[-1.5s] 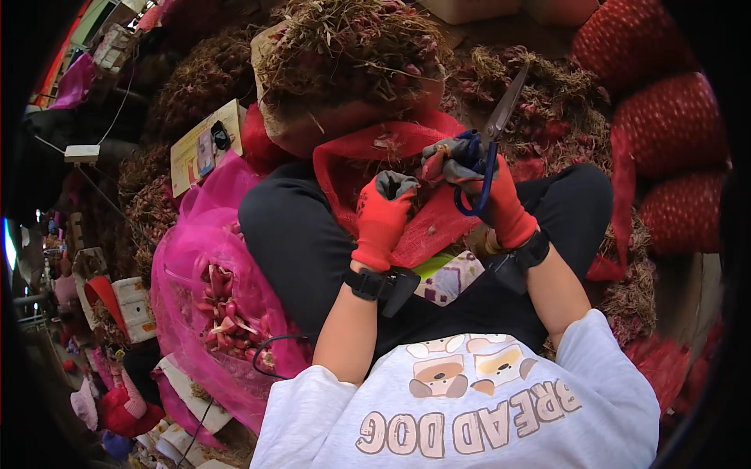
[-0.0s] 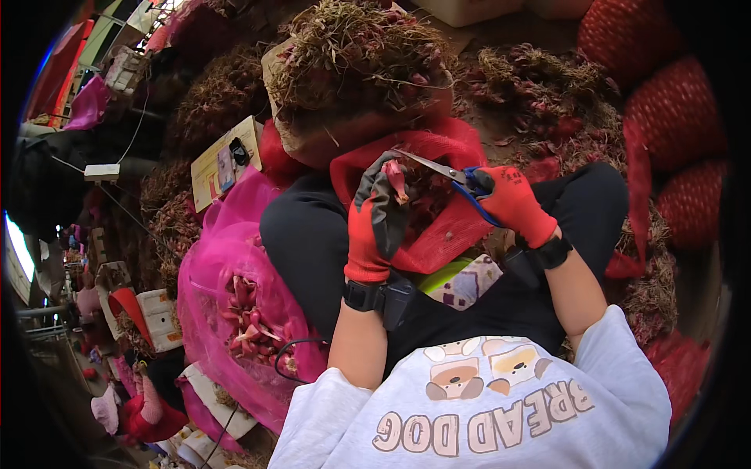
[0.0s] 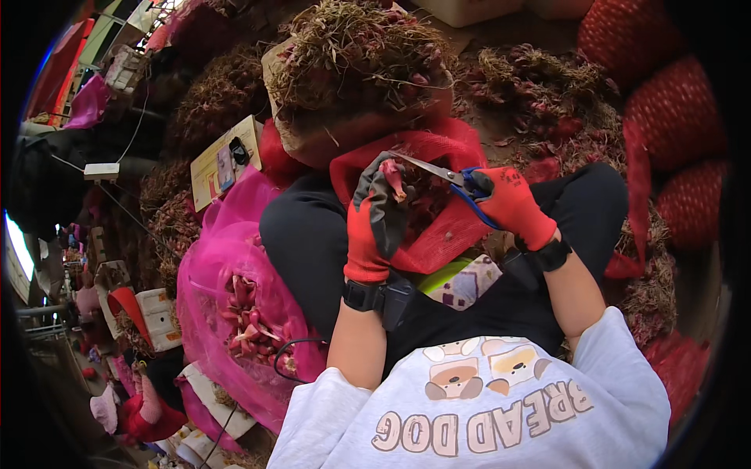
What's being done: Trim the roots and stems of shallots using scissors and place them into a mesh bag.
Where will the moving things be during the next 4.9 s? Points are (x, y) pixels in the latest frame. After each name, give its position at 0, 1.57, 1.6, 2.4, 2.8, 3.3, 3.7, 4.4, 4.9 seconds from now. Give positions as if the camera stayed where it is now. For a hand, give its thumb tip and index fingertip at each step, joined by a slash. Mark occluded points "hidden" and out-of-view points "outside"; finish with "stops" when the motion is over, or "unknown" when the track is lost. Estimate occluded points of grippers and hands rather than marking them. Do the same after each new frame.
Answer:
blue-handled scissors: (458, 179) (443, 150) (441, 149) (460, 170) (455, 185) (460, 173) (468, 181) (438, 228) (453, 201)
trimmed red shallot: (393, 177) (418, 184) (413, 183) (382, 186) (386, 184) (361, 198) (220, 322) (359, 217) (398, 211)
left hand: (391, 180)/(391, 159) (427, 193)/(437, 181) (410, 187)/(425, 177) (356, 175)/(386, 166) (369, 174)/(390, 168) (328, 197)/(358, 176) (209, 327)/(222, 305) (346, 218)/(361, 195) (380, 205)/(398, 188)
right hand: (464, 192)/(469, 183) (436, 180)/(440, 165) (438, 181)/(442, 164) (460, 196)/(468, 180) (470, 200)/(473, 183) (462, 186)/(477, 179) (471, 191)/(484, 182) (444, 246)/(452, 221) (450, 229)/(455, 214)

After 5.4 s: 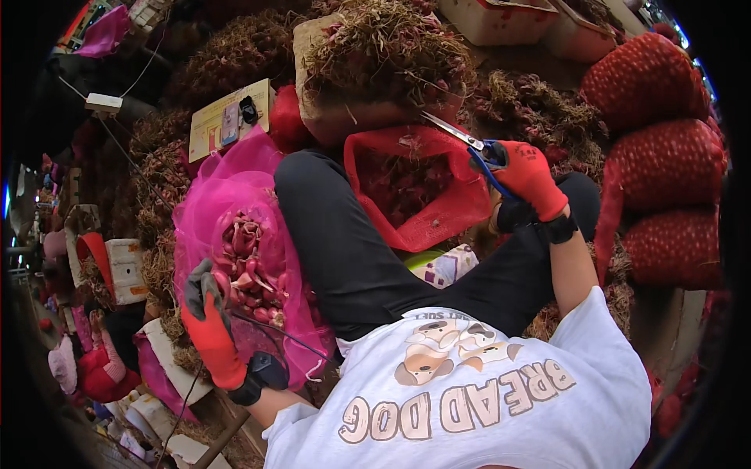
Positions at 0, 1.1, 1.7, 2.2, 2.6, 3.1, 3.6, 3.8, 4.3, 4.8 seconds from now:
blue-handled scissors: (479, 147) (480, 113) (526, 93) (452, 109) (361, 84) (347, 79) (351, 85) (358, 85) (349, 89) (465, 97)
open red mesh bag: (415, 188) (422, 170) stops
left hand: (214, 281)/(210, 264) (397, 128)/(371, 116) (292, 84)/(285, 86) (315, 81)/(309, 74) (320, 92)/(316, 87) (314, 90)/(314, 83) (313, 96)/(312, 91) (311, 98)/(311, 95) (309, 101)/(307, 96) (370, 112)/(380, 96)
right hand: (477, 162)/(487, 153) (478, 128)/(492, 123) (519, 112)/(516, 98) (453, 125)/(452, 127) (361, 93)/(362, 100) (357, 98)/(344, 87) (351, 94)/(360, 91) (361, 95)/(363, 101) (343, 94)/(371, 92) (462, 114)/(457, 122)

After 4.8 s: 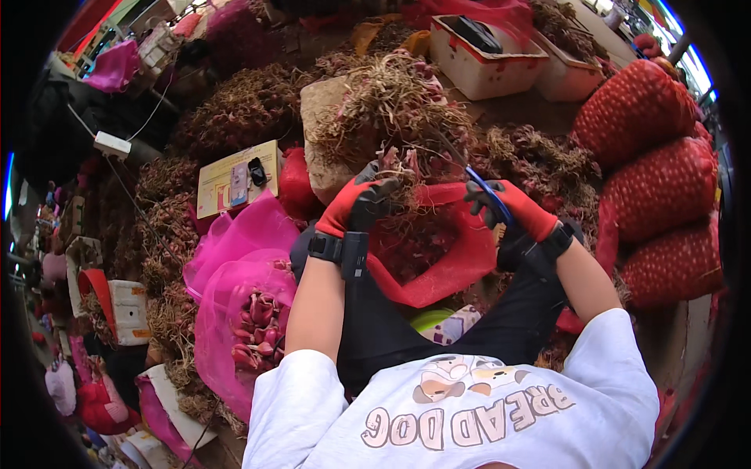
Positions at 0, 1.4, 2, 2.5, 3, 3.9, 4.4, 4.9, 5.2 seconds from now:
blue-handled scissors: (472, 174) (441, 89) (582, 229) (445, 211) (461, 194) (455, 194) (454, 193) (482, 183) (468, 217)
small shallot cluster: (400, 174) (435, 229) (456, 225) (434, 230) (440, 222) (446, 234) (441, 233) (451, 221) (413, 199)
left hand: (383, 191)/(392, 172) (425, 219)/(427, 213) (446, 227)/(451, 212) (434, 232)/(439, 217) (433, 226)/(436, 221) (437, 236)/(440, 221) (435, 238)/(444, 222) (449, 222)/(453, 221) (396, 199)/(410, 196)
right hand: (469, 191)/(464, 198) (437, 114)/(444, 105) (577, 245)/(582, 230) (443, 231)/(436, 225) (451, 215)/(447, 208) (455, 229)/(446, 215) (455, 223)/(447, 204) (473, 203)/(465, 199) (463, 237)/(476, 220)

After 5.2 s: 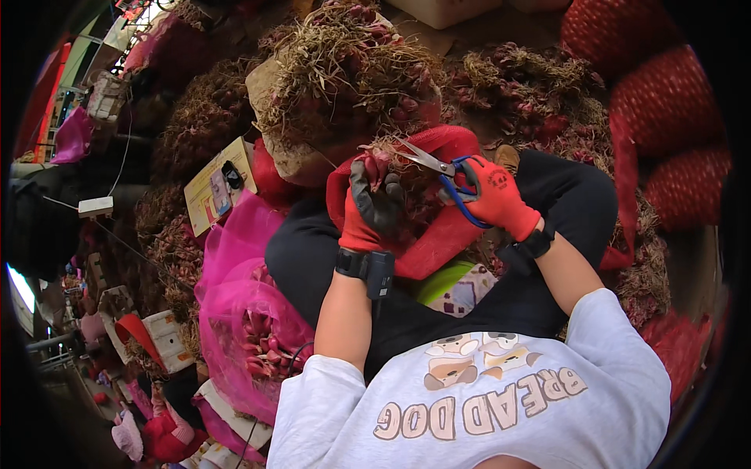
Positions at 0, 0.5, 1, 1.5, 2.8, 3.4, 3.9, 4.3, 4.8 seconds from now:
blue-handled scissors: (446, 169) (450, 167) (448, 173) (441, 180) (449, 200) (450, 206) (448, 164) (453, 159) (444, 212)
small shallot cluster: (378, 164) (377, 166) (398, 172) (395, 173) (403, 177) (390, 180) (432, 203) (427, 203) (388, 184)
left hand: (358, 169)/(372, 162) (360, 164)/(379, 164) (380, 165)/(397, 171) (384, 166)/(397, 168) (408, 189)/(397, 168) (395, 194)/(382, 165) (434, 222)/(428, 183) (416, 191)/(426, 197) (370, 176)/(377, 183)
right hand: (444, 194)/(458, 169) (459, 187)/(469, 161) (463, 192)/(468, 172) (440, 204)/(448, 189) (445, 221)/(466, 219) (446, 225)/(457, 240) (443, 193)/(439, 194) (440, 192)/(435, 194) (437, 239)/(453, 224)

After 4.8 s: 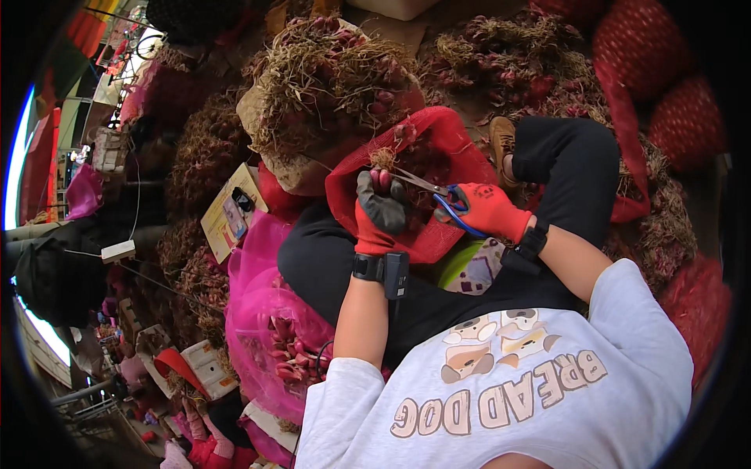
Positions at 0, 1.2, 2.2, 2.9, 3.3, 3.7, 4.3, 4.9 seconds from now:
blue-handled scissors: (441, 192) (434, 187) (434, 189) (432, 186) (430, 188) (445, 150) (440, 147) (439, 146)
small shallot cluster: (381, 176) (386, 180) (392, 189) (390, 184) (385, 184) (423, 179) (416, 182) (424, 190)
left hand: (363, 172)/(371, 177) (377, 176)/(379, 163) (373, 171)/(390, 178) (373, 169)/(396, 183) (366, 170)/(382, 181) (427, 188)/(422, 158) (404, 178)/(409, 168) (442, 210)/(415, 177)
right hand: (438, 219)/(453, 203) (440, 213)/(447, 205) (441, 212)/(453, 190) (443, 211)/(454, 188) (437, 206)/(446, 184) (440, 174)/(433, 177) (434, 177)/(427, 181) (424, 182)/(420, 175)

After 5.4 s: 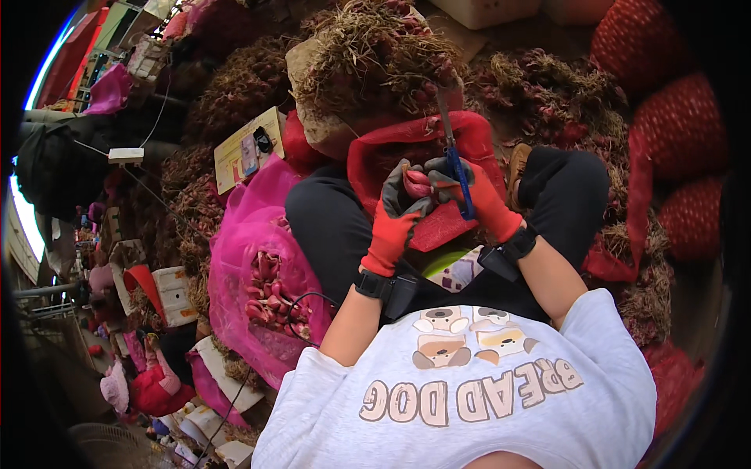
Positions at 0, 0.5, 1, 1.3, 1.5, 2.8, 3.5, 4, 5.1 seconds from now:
blue-handled scissors: (452, 148) (431, 196) (431, 197) (439, 185) (429, 165) (439, 156) (483, 113) (461, 111) (470, 88)
small shallot cluster: (418, 183) (372, 171) (374, 173) (383, 177) (402, 181) (297, 262) hidden hidden hidden
left hand: (427, 206)/(405, 164) (385, 185)/(363, 158) (388, 186)/(367, 162) (397, 188)/(376, 165) (414, 194)/(398, 170) (283, 276)/(291, 238) (298, 239)/(284, 219) (432, 143)/(420, 133) (353, 89)/(342, 86)
right hand: (435, 182)/(432, 169) (445, 212)/(445, 203) (444, 216)/(446, 204) (446, 203)/(453, 197) (428, 193)/(427, 186) (436, 180)/(435, 166) (472, 133)/(468, 125) (465, 125)/(469, 125) (478, 111)/(491, 93)

